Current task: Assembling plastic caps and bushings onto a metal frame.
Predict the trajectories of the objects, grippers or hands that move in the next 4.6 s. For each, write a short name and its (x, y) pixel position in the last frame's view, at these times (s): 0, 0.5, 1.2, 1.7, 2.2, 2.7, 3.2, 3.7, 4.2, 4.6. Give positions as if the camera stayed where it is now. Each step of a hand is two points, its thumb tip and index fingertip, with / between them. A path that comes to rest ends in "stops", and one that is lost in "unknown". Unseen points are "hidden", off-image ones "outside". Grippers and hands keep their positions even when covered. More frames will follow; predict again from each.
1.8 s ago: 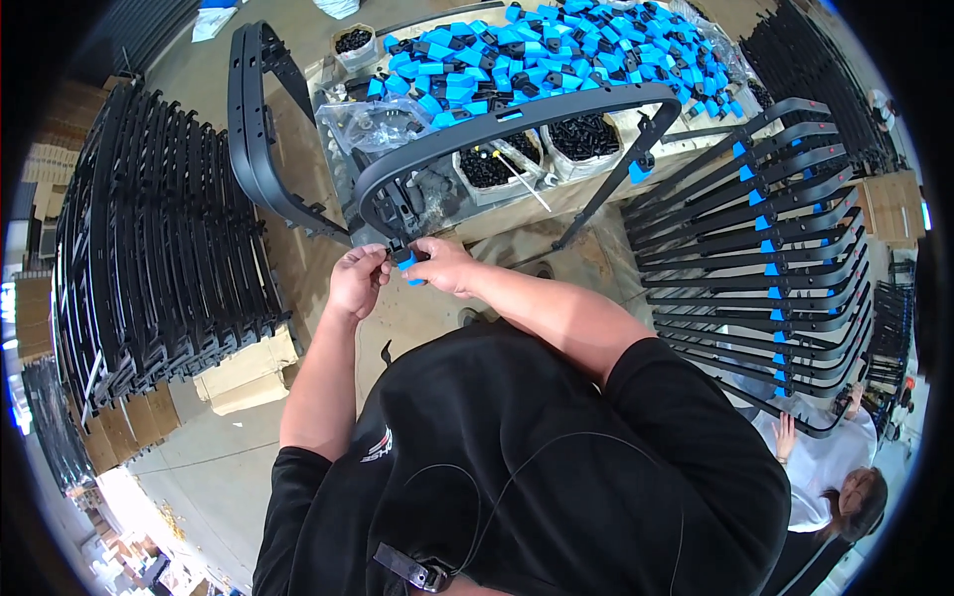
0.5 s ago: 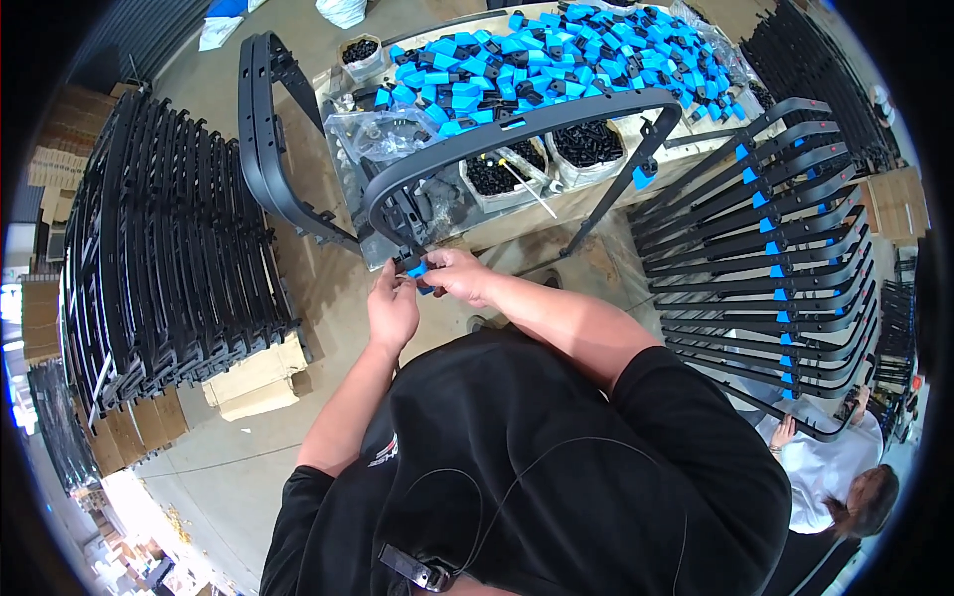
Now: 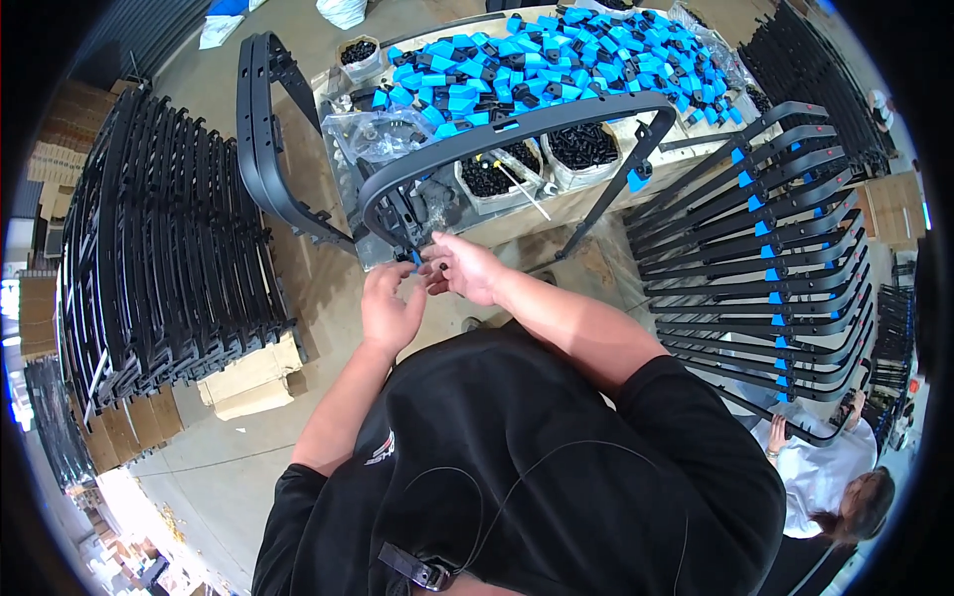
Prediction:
silver ratchet wrench: (523, 170) (523, 170) (523, 170) (523, 170) (523, 170) (523, 170) (523, 170) (523, 170) (523, 170) (496, 207)
yellow and black T-handle hex key: (502, 168) (502, 168) (502, 168) (502, 168) (502, 168) (502, 168) (502, 168) (502, 168) (502, 168) (477, 195)
left hand: (415, 284)/(402, 264) (432, 280)/(425, 270) (397, 263)/(392, 267) (398, 259)/(392, 270) unknown
right hand: (435, 238)/(422, 257) (433, 248)/(422, 263) (413, 255)/(413, 251) (410, 242)/(418, 260) (410, 239)/(418, 250) (411, 253)/(416, 254) (409, 246)/(415, 252) (409, 242)/(415, 248) (406, 237)/(414, 252) (515, 170)/(519, 158)

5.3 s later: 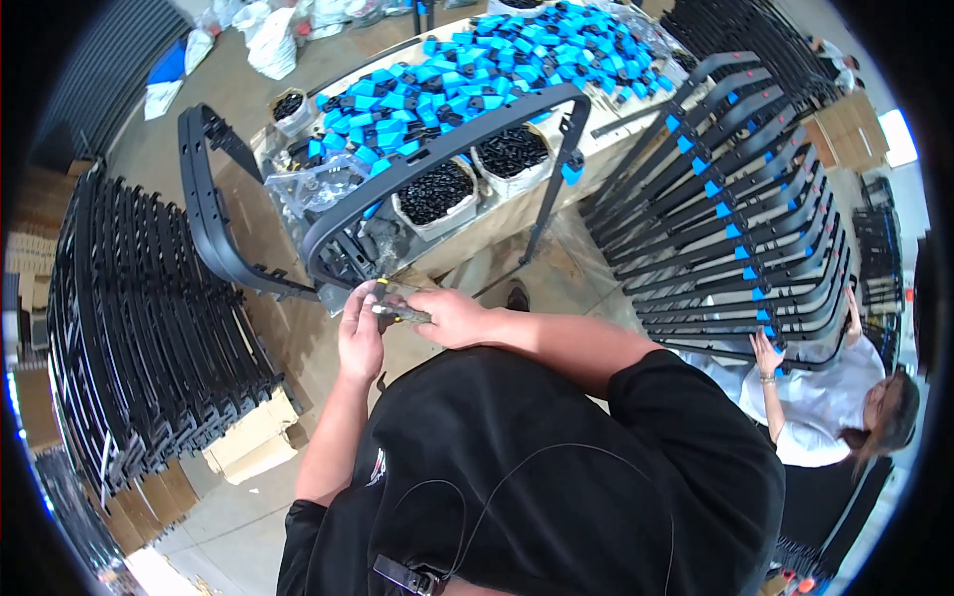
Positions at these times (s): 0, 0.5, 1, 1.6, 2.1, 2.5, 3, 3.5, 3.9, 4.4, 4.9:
silver ratchet wrench: (402, 313) (454, 296) (457, 303) (417, 298) (374, 336) (384, 328) (399, 321) (391, 336) (399, 322) (391, 343) (400, 328)
yellow and black T-handle hex key: (379, 289) (326, 334) (331, 319) (334, 315) stops
left hand: (370, 300)/(377, 286) (333, 323)/(331, 322) (332, 305)/(330, 306) (334, 305)/(332, 304) (339, 304)/(335, 308) (340, 300)/(335, 306) stops
right hand: (415, 327)/(415, 310) (449, 313)/(457, 311) (456, 317)/(467, 318) (419, 313)/(424, 303) (366, 317)/(374, 323) (367, 320)/(371, 328) (389, 315)/(392, 305) (371, 325)/(378, 330) (383, 313)/(386, 309) (371, 315)/(379, 319) (394, 320)/(398, 311)

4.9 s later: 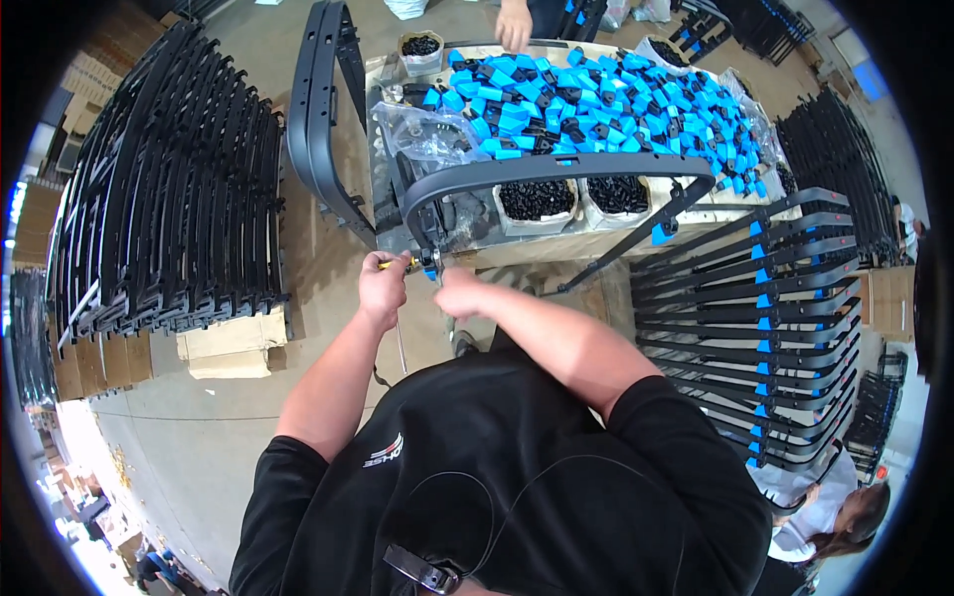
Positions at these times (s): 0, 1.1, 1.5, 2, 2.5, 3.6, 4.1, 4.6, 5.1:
silver ratchet wrench: (446, 305) (441, 310) (549, 289) (607, 300) (642, 303) (658, 229) (616, 258) (649, 269) (650, 272)
yellow and black T-handle hex key: (392, 264) (392, 266) (387, 267) (371, 308) (359, 319) (676, 244) (690, 240) (668, 226) (665, 226)
left hand: (405, 253)/(395, 260) (409, 257)/(391, 259) (409, 256)/(385, 254) (402, 258)/(395, 271) (378, 281)/(375, 292) (649, 254)/(638, 237) (634, 238)/(625, 236) (662, 244)/(658, 244) (656, 259)/(651, 258)
right hand: (444, 296)/(450, 289) (426, 301)/(432, 305) (540, 289)/(540, 285) (602, 304)/(601, 306) (636, 306)/(636, 307) (668, 238)/(652, 234) (687, 239)/(684, 238) (676, 218)/(666, 221) (672, 214)/(662, 227)

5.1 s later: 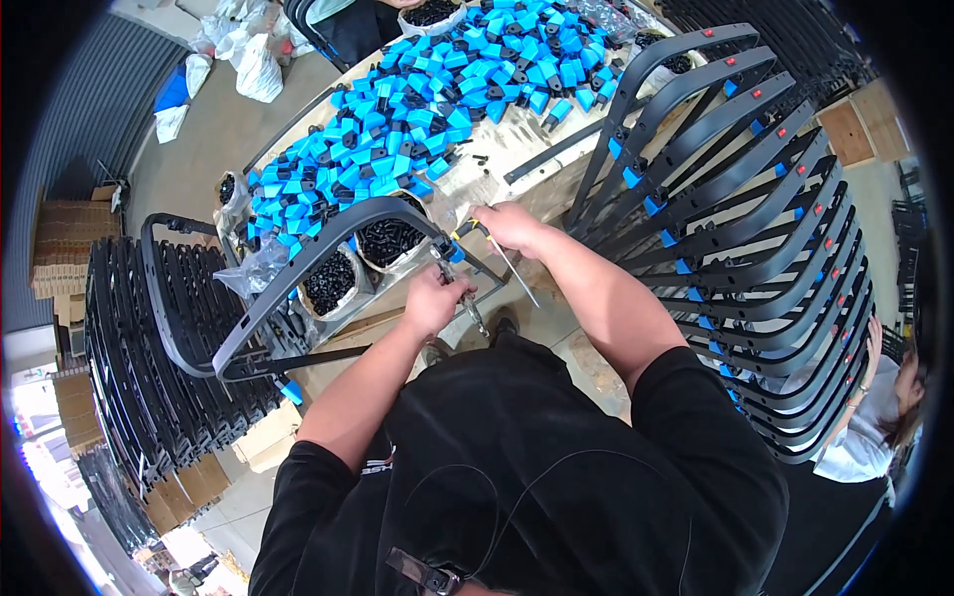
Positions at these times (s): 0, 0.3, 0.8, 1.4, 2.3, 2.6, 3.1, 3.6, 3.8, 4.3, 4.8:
silver ratchet wrench: (464, 297) (450, 266) (455, 286) (431, 256) (468, 297) (469, 296) (473, 299) (465, 286) (472, 298) stops
left hand: (464, 280)/(464, 278) (456, 254)/(459, 260) (459, 263)/(463, 268) (454, 246)/(463, 257) (471, 278)/(467, 280) (468, 275)/(462, 279) (468, 278)/(455, 270) (467, 266)/(461, 279) (476, 281)/(460, 281) stops
right hand: (476, 211)/(482, 226) (481, 206)/(487, 222) (478, 210)/(481, 226) (464, 227)/(490, 220) (462, 233)/(485, 226) (463, 230)/(487, 224) (462, 230)/(486, 223) (465, 229)/(493, 222) (462, 230)/(490, 223) (463, 229)/(487, 220) (487, 258)/(502, 252)

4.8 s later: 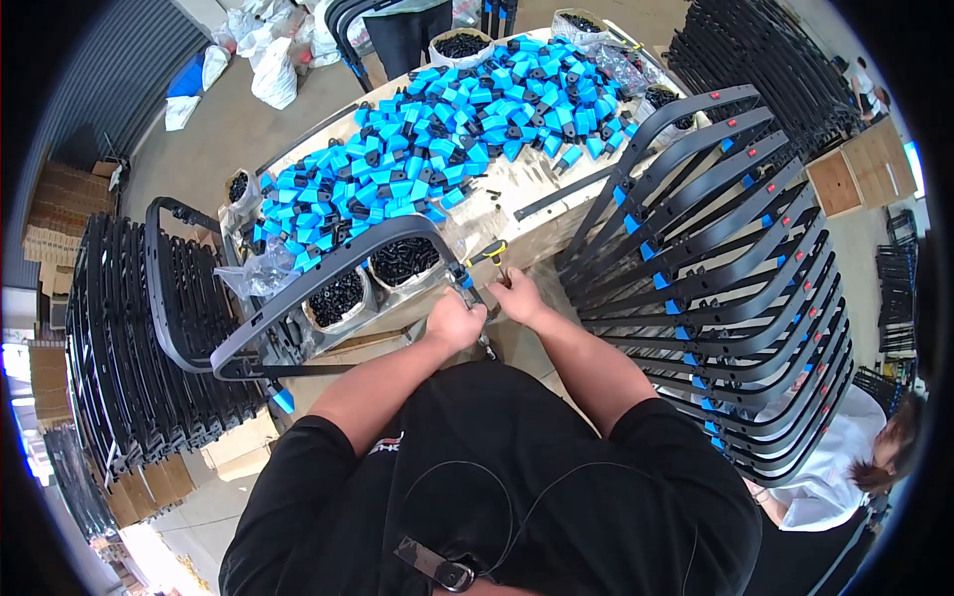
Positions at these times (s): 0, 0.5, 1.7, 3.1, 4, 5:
silver ratchet wrench: (475, 322) (460, 323) (336, 318) (336, 318) (336, 318) (366, 333)
yellow and black T-handle hex key: (493, 253) (495, 251) (396, 248) (396, 248) (392, 344) (539, 291)
left hand: (477, 307)/(455, 305) (460, 300)/(454, 298) (312, 414)/(306, 408) (305, 380)/(302, 383) (337, 420)/(332, 422) (371, 318)/(367, 298)
right hand: (486, 289)/(500, 285) (492, 276)/(499, 271) (456, 307)/(477, 306) (483, 267)/(482, 287) (415, 360)/(424, 364) (538, 283)/(535, 285)

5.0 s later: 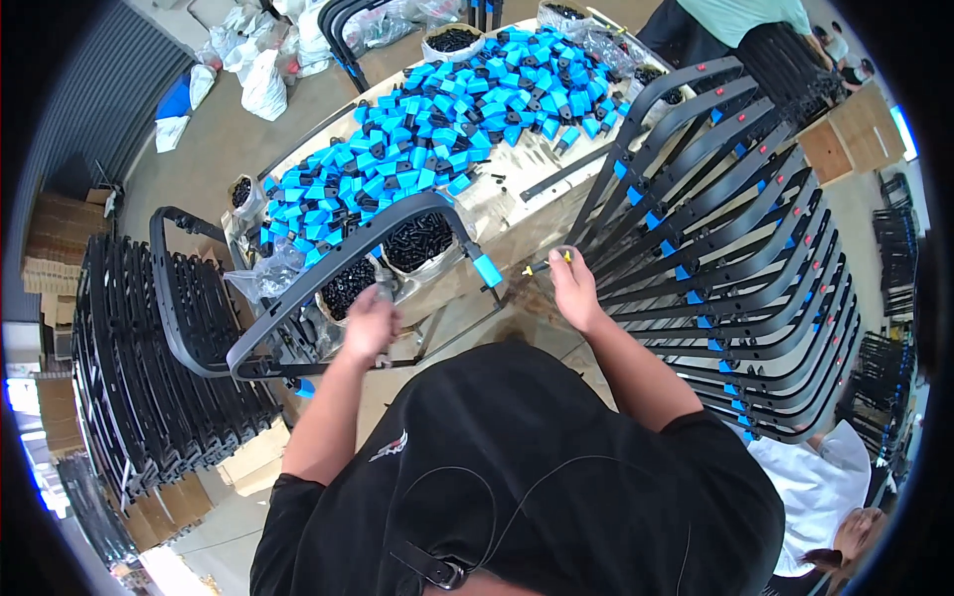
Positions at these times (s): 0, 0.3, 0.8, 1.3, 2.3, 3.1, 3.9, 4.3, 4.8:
silver ratchet wrench: (383, 322) (461, 304) (467, 295) (471, 294) (470, 293) (472, 300) (384, 353) (326, 402) (352, 381)
yellow and black T-handle hex key: (553, 262) (510, 230) (491, 229) (492, 235) (497, 229) (493, 231) (357, 339) (299, 397) (276, 401)
left hand: (388, 306)/(381, 288) (469, 289)/(460, 270) (478, 278)/(478, 265) (482, 278)/(478, 271) (487, 281)/(481, 292) (491, 307)/(474, 310) (390, 379)/(376, 359) (314, 401)/(316, 392) (279, 393)/(285, 393)
right hand: (551, 256)/(548, 259) (504, 227)/(502, 236) (489, 222)/(486, 232) (495, 223)/(489, 234) (490, 224)/(491, 248) (492, 221)/(489, 244) (368, 346)/(370, 343) (334, 416)/(306, 386) (336, 385)/(344, 381)

